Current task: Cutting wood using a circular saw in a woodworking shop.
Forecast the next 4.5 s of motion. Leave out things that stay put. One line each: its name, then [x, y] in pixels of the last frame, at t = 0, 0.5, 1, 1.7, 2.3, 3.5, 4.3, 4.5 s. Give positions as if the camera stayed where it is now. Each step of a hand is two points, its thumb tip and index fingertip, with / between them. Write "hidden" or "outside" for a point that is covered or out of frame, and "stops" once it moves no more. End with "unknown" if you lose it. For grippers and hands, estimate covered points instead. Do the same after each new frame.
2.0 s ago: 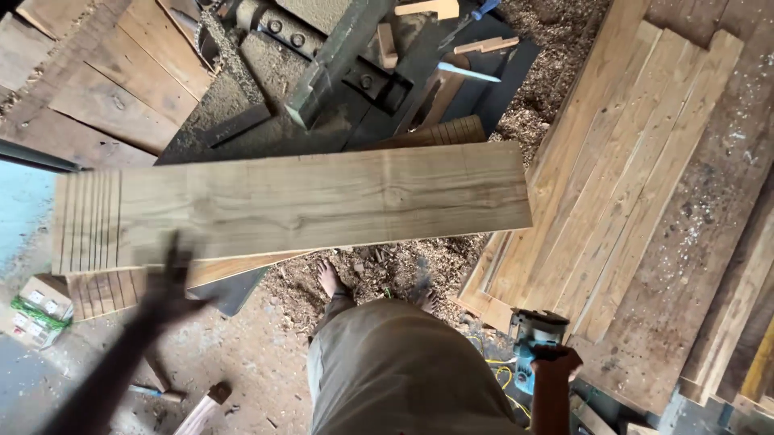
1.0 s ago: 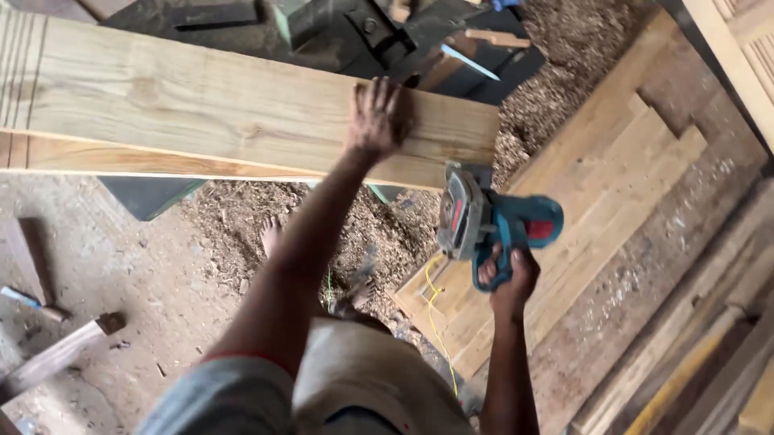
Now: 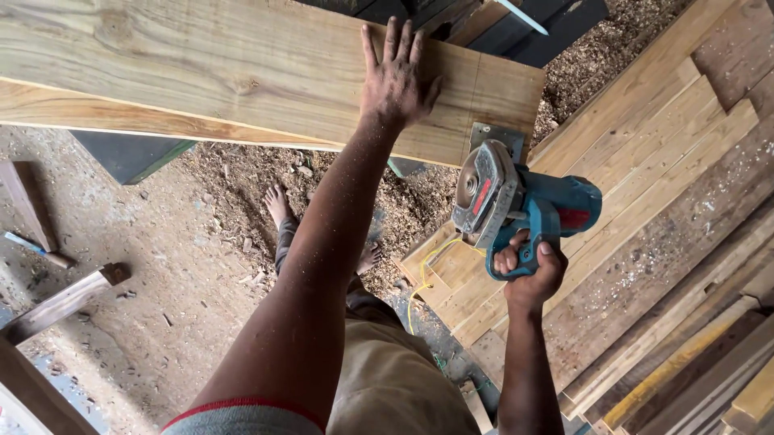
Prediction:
teal circular saw: [522, 203] [522, 200] [524, 198] [523, 194] [524, 188] [526, 167] [531, 145] [532, 141]
right hand: [549, 246]/[521, 240] [548, 247]/[522, 246] [550, 245]/[524, 244] [546, 238]/[524, 237] [546, 230]/[524, 236] [552, 204]/[527, 213] [557, 183]/[533, 192] [558, 177]/[534, 187]

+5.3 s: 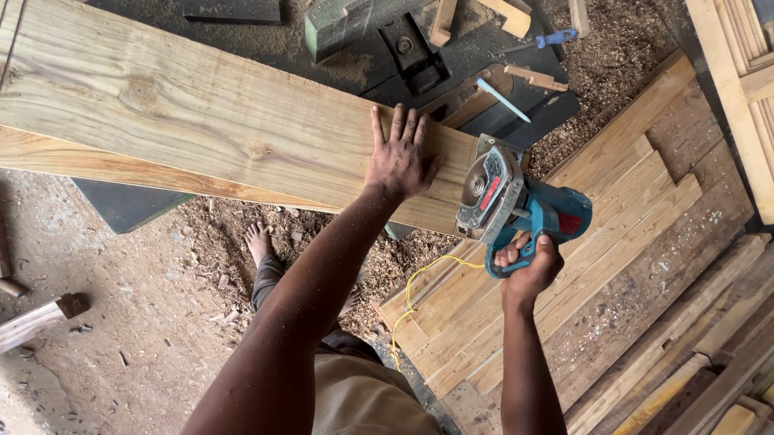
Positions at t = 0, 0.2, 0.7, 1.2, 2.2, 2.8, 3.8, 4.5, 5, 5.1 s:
teal circular saw: [520, 204] [520, 200] [524, 186] [524, 179] [526, 166] [546, 125] [497, 306] [484, 297] [487, 285] [489, 281]
wide pale wooden plank with grooves: [259, 129] [259, 128] [261, 129] [262, 132] [260, 124] [251, 143] [247, 146] [245, 148] [243, 144] [242, 141]
left hand: [439, 157]/[420, 113] [439, 157]/[421, 113] [440, 157]/[421, 112] [440, 157]/[422, 111] [439, 158]/[422, 111] [435, 158]/[413, 108] [425, 173]/[417, 132] [425, 169]/[406, 132] stops
right hand: [547, 237]/[524, 245] [548, 231]/[526, 240] [551, 215]/[529, 224] [551, 207]/[530, 217] [552, 189]/[525, 191] [573, 136]/[545, 143] [516, 348]/[495, 337] [498, 334]/[484, 331] [500, 321]/[487, 327] [501, 316]/[488, 324]

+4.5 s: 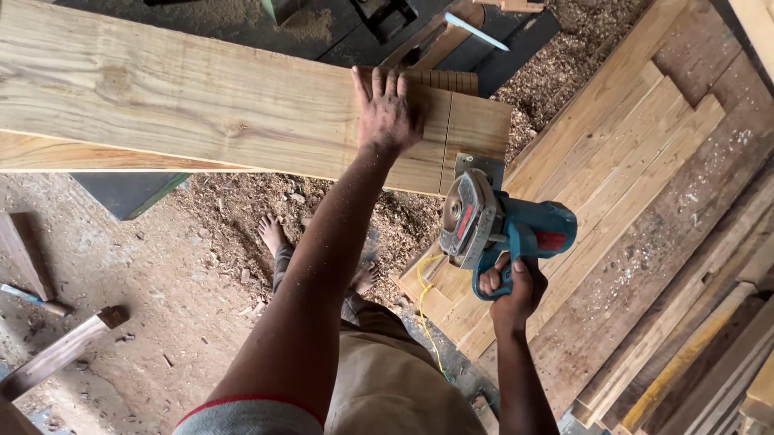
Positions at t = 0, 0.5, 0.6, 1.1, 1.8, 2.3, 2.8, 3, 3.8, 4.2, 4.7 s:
teal circular saw: [501, 226] [502, 214] [504, 209] [510, 168] [547, 89] [501, 253] [508, 226] [510, 212] [544, 82] [515, 247] [514, 228]
left hand: [422, 104]/[396, 68] [420, 106]/[399, 66] [420, 104]/[399, 66] [422, 102]/[403, 66] [422, 105]/[406, 61] [427, 106]/[404, 69] [429, 100]/[410, 80] [427, 105]/[409, 71] [430, 107]/[414, 79] stops
right hand: [520, 262]/[505, 262] [521, 248]/[508, 257] [521, 242]/[508, 254] [531, 194]/[517, 207] [592, 90]/[556, 96] [523, 291]/[504, 289] [525, 262]/[513, 268] [528, 246]/[515, 254] [577, 108]/[549, 114] [544, 283]/[521, 277] [531, 269]/[516, 269]

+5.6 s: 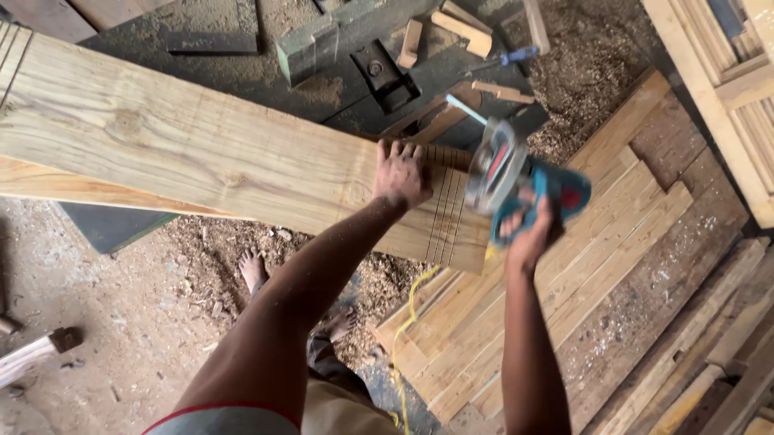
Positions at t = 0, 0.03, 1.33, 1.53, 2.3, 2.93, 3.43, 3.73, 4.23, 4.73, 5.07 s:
teal circular saw: [522, 179] [526, 167] [503, 288] [507, 263] [530, 274] [507, 301] [520, 236] [534, 167] [511, 314] [515, 288] [522, 241]
left hand: [426, 171]/[415, 151] [425, 172]/[415, 151] [429, 186]/[418, 147] [429, 184]/[418, 147] [433, 202]/[426, 152] [435, 183]/[423, 154] [436, 177]/[425, 152] [433, 192]/[426, 150] [435, 180]/[422, 145] [434, 173]/[422, 151] [434, 170]/[421, 148]
right hand: [548, 202]/[526, 203] [552, 194]/[528, 192] [518, 326]/[504, 332] [523, 294]/[511, 303] [563, 303]/[536, 302] [521, 341]/[506, 341] [535, 268]/[522, 274] [556, 195]/[534, 196] [537, 353]/[515, 344] [527, 327]/[515, 329] [535, 273]/[523, 278]

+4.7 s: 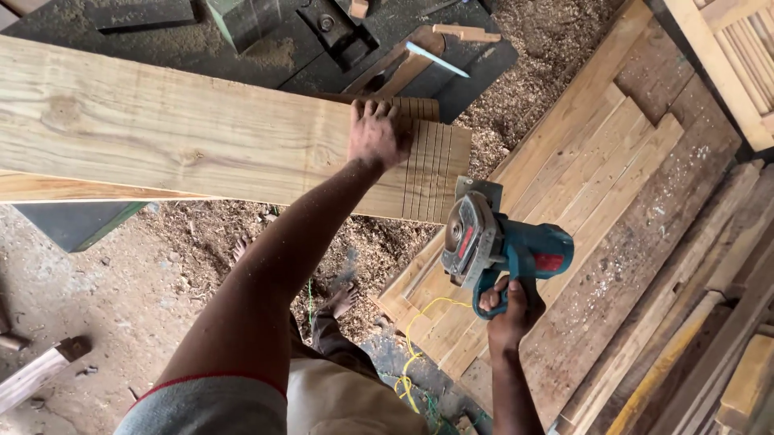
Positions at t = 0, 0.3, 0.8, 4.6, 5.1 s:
teal circular saw: [501, 245] [505, 196] [538, 132] hidden hidden
wide pale wooden plank with grooves: [193, 137] [189, 132] [191, 134] [213, 146] [216, 133]
left hand: [407, 135]/[393, 113] [407, 132]/[391, 110] [412, 145]/[391, 91] [197, 117]/[226, 89] [353, 116]/[361, 90]
right hand: [516, 283]/[505, 287] [521, 227]/[510, 234] [572, 147]/[546, 143] unknown

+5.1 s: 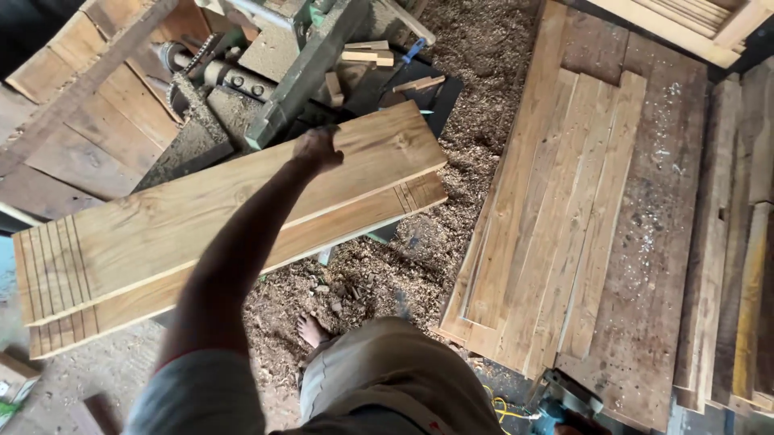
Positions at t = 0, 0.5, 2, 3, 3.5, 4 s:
teal circular saw: hidden [573, 390] [459, 232] [455, 224] [455, 219] [453, 216]
left hand: [338, 161]/[338, 143] [358, 169]/[322, 138] [361, 172]/[331, 155] stops

